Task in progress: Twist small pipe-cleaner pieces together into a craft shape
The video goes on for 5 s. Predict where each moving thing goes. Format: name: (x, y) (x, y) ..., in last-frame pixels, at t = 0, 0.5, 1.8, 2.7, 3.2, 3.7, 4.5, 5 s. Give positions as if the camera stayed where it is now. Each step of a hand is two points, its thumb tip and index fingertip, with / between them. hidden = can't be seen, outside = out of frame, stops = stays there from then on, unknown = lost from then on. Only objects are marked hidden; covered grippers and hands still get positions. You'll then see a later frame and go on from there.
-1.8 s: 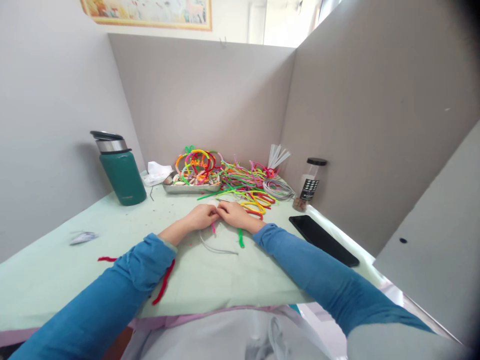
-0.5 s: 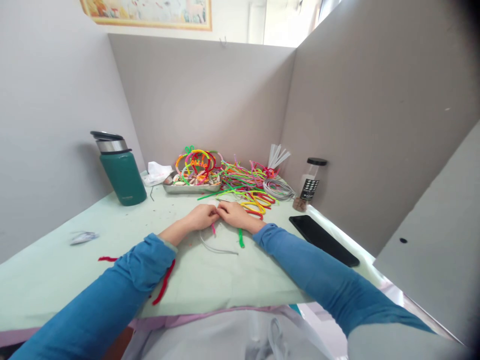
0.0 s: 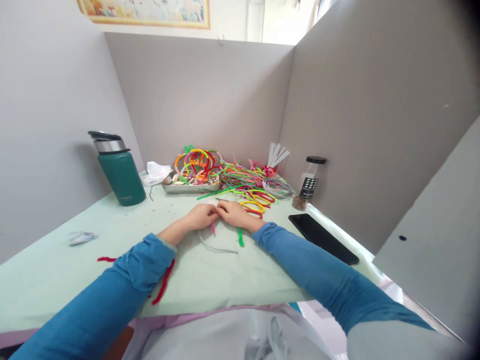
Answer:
short pink pipe cleaner: (212, 228) (212, 228) (214, 227) (215, 222) (215, 223) (216, 222) stops

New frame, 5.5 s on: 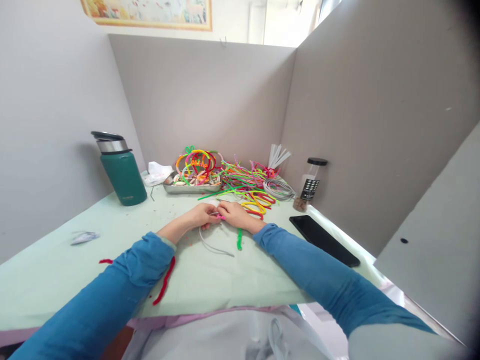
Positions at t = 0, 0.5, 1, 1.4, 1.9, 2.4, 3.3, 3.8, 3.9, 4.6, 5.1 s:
short pink pipe cleaner: (220, 216) (217, 201) (215, 201) (214, 201) (213, 203) (211, 204) (209, 205) (209, 206) (209, 206) hidden hidden
left hand: (225, 220)/(219, 219) (226, 207)/(219, 219) (226, 202)/(220, 222) (227, 202)/(220, 221) (228, 207)/(219, 222) (226, 206)/(218, 224) stops

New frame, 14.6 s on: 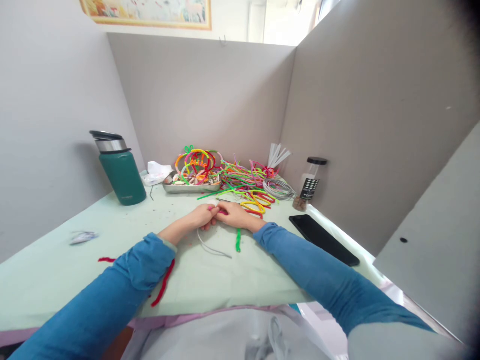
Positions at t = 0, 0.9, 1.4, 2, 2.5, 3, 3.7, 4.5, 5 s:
right hand: (217, 214)/(216, 214) (219, 214)/(217, 214) (218, 210)/(216, 213) (217, 206)/(216, 210) (221, 204)/(219, 207) (220, 204)/(219, 208) (218, 210)/(218, 212) stops

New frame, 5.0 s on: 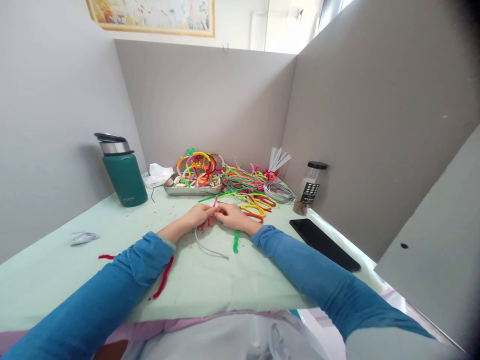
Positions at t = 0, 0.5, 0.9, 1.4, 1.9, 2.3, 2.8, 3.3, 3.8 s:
left hand: (223, 207)/(214, 220) (218, 209)/(213, 219) (214, 210)/(215, 209) stops

